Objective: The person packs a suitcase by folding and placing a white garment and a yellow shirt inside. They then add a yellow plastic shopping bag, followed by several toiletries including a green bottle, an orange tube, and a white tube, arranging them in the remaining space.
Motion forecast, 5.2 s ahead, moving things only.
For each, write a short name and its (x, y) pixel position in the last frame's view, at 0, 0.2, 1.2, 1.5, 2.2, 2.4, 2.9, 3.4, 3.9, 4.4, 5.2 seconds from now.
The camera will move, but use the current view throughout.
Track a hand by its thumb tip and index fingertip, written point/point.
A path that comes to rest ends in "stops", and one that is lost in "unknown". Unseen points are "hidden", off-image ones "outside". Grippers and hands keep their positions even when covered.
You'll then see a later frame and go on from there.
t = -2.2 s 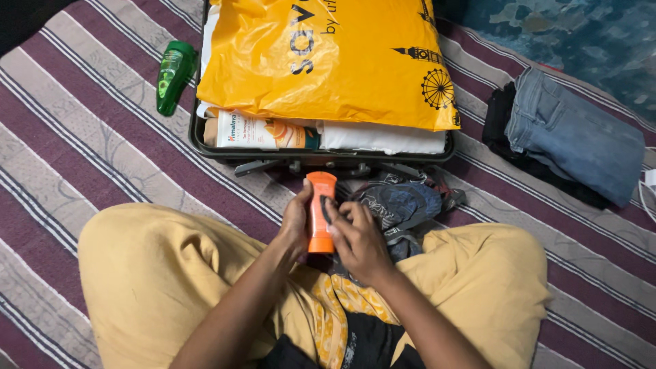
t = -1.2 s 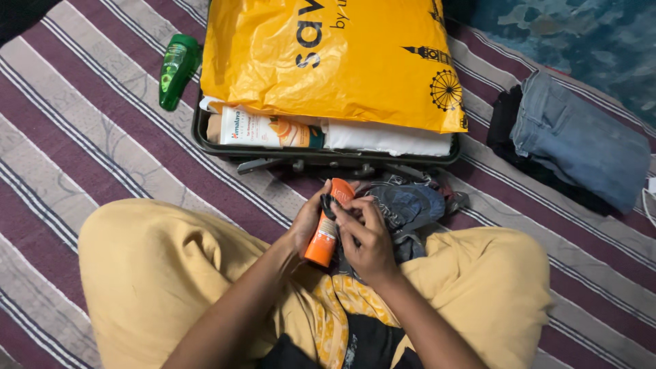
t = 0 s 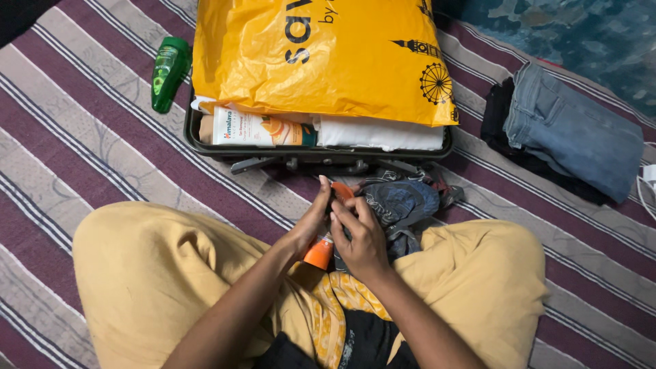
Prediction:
orange tube: (327, 232) (326, 236) (328, 238) (329, 235) (327, 223) (330, 224) (334, 226) (345, 204) (345, 208) (346, 218) (343, 197)
dark patterned cloth: (400, 213) (399, 214) (401, 214) (401, 215) (400, 216) (401, 216) (386, 223) (384, 227) (386, 226) (387, 227) (398, 216)
left hand: (320, 179)/(354, 195) (324, 182)/(358, 193) (325, 185)/(358, 190) (323, 185)/(357, 193) (306, 175)/(349, 175) (311, 177)/(353, 181) (346, 192)/(357, 202) (348, 197)/(341, 200) (351, 207)/(339, 206) (357, 222)/(342, 220) (329, 188)/(343, 189)
right hand: (335, 218)/(334, 201) (338, 213)/(338, 197) (342, 205)/(344, 188) (344, 204)/(346, 189) (347, 214)/(349, 206) (360, 204)/(358, 201) (363, 205)/(360, 200) (372, 202)/(367, 195) (369, 204)/(365, 203) (361, 203)/(357, 210) (333, 225)/(330, 216)

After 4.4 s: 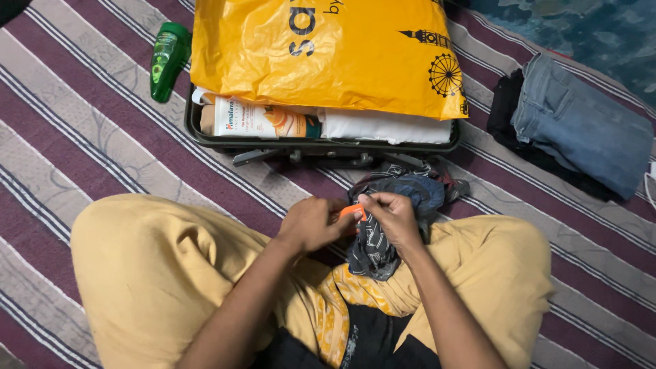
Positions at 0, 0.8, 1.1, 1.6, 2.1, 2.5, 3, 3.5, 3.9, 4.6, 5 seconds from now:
orange tube: (348, 214) (345, 193) (347, 195) (345, 210) (339, 210) (345, 213) (334, 195) (330, 206) (326, 203) (320, 127) (313, 122)
dark patterned cloth: (390, 223) (402, 213) (404, 214) (407, 215) (407, 212) (413, 213) (403, 215) (405, 212) (404, 212) (390, 222) (390, 222)
left hand: (360, 218)/(344, 216) (331, 183)/(345, 184) (335, 183)/(352, 194) (331, 179)/(353, 196) (324, 175)/(354, 187) (346, 200)/(351, 186) (321, 173)/(359, 196) (328, 177)/(361, 182) (329, 185)/(342, 180) (317, 152)/(312, 108) (306, 137)/(322, 101)
right hand: (364, 198)/(359, 206) (335, 221)/(332, 212) (340, 209)/(337, 200) (366, 188)/(368, 175) (344, 204)/(343, 184) (380, 189)/(381, 175) (319, 240)/(318, 202) (313, 250)/(347, 177) (309, 253)/(355, 176) (343, 209)/(364, 184) (343, 211)/(355, 193)

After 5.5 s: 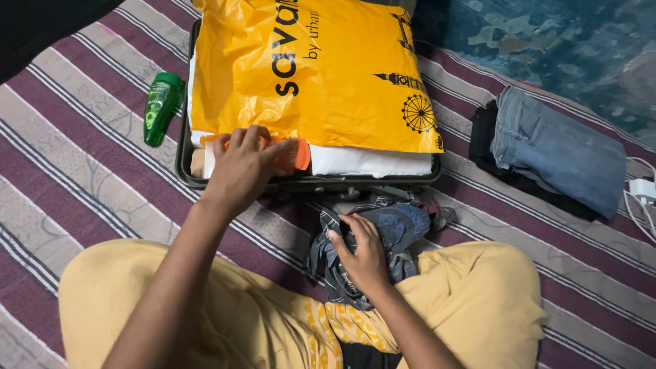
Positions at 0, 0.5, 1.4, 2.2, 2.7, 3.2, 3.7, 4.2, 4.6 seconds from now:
orange tube: (287, 155) (280, 163) (267, 161) stops
green bottle: (161, 108) (161, 108) (161, 108) (158, 108) (158, 115) (165, 148) (203, 127) (346, 232) (340, 215)
dark patterned cloth: (379, 244) (379, 244) (379, 244) (379, 244) (379, 244) (379, 244) (380, 240) (402, 229) (384, 233)
left hand: (279, 171)/(292, 140) (267, 166)/(282, 151) (200, 116)/(197, 113) (174, 142)/(156, 121) (168, 146)/(149, 123) (170, 165)/(144, 163) (217, 164)/(187, 123) (344, 224)/(354, 225) (326, 203)/(351, 210)
right hand: (331, 233)/(341, 216) (331, 233)/(341, 218) (334, 234)/(342, 220) (335, 234)/(341, 219) (333, 237)/(342, 222) (320, 265)/(342, 220) (348, 250)/(349, 228) (412, 225)/(418, 202) (327, 272)/(327, 220)

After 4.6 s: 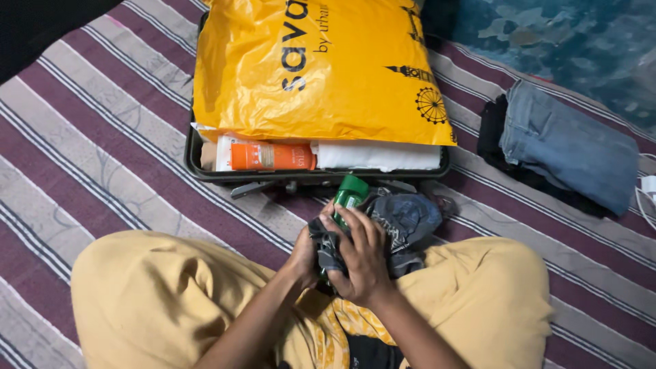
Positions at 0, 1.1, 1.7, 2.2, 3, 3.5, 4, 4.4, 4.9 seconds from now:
green bottle: (341, 213) (345, 237) (350, 241) (345, 243) (333, 262) (347, 250) (342, 256) (344, 244) (326, 220)
dark patterned cloth: (384, 231) (395, 225) (394, 224) (401, 230) (388, 232) (385, 230) (379, 236) (382, 236) (369, 235)
left hand: (327, 201)/(352, 209) (340, 212)/(357, 210) (356, 218)/(369, 208) (364, 237)/(353, 213) (321, 198)/(354, 211) (359, 234)/(366, 210) (359, 241)/(367, 216) (344, 222)/(351, 205) (316, 199)/(336, 206)
right hand: (326, 268)/(328, 217) (352, 229)/(356, 191) (379, 216)/(393, 183) (419, 210)/(428, 203) (342, 233)/(356, 194) (378, 207)/(370, 201) (381, 209)/(373, 215) (390, 209)/(396, 195) (313, 274)/(316, 224)

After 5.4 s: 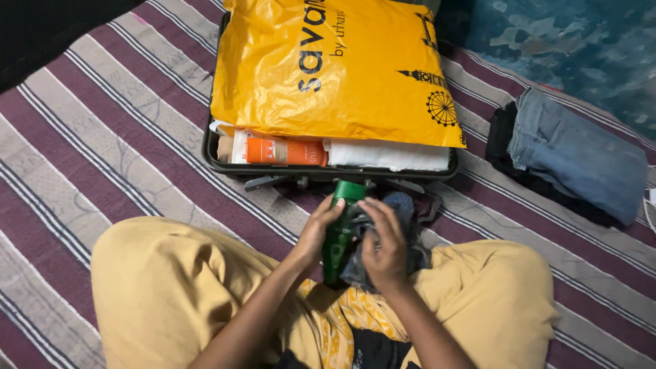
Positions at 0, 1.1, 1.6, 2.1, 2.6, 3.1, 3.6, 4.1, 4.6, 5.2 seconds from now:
green bottle: (340, 232) (276, 139) (278, 130) (267, 127) (273, 145) stops
dark patterned cloth: (387, 236) (395, 234) (393, 235) (386, 228) (436, 217) (564, 235) (585, 268) (568, 263) stops
left hand: (342, 202)/(353, 192) (302, 157)/(329, 132) (301, 151)/(315, 123) (305, 146)/(306, 122) (309, 165)/(301, 141) (304, 176)/(303, 163) (325, 182)/(319, 166) (434, 206)/(441, 182) (469, 221)/(480, 198) (473, 227)/(479, 201)
right hand: (373, 233)/(363, 203) (418, 212)/(408, 202) (414, 211)/(404, 202) (366, 223)/(397, 198) (451, 214)/(476, 199) (584, 241)/(606, 227) (569, 263)/(591, 244) (599, 205)/(605, 203) (576, 194)/(564, 206) (608, 173)/(574, 185)

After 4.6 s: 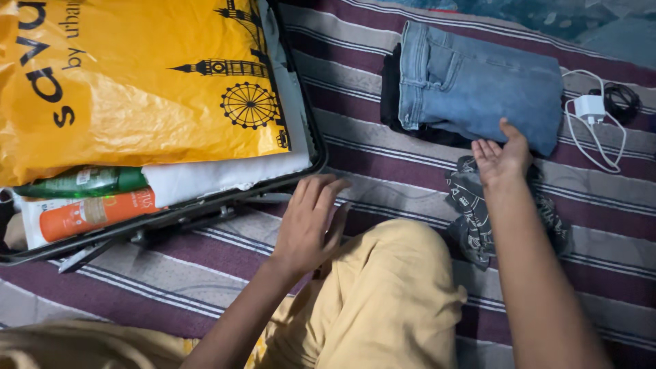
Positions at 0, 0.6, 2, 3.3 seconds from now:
folded blue jeans: (479, 89) (483, 78) (485, 53) (53, 71)
left hand: (343, 212)/(345, 183) (351, 217)/(349, 185) (371, 195)/(361, 175) (9, 90)/(17, 83)
right hand: (504, 120)/(499, 134) (531, 89)/(502, 109) (536, 42)/(534, 37) (157, 83)/(177, 81)

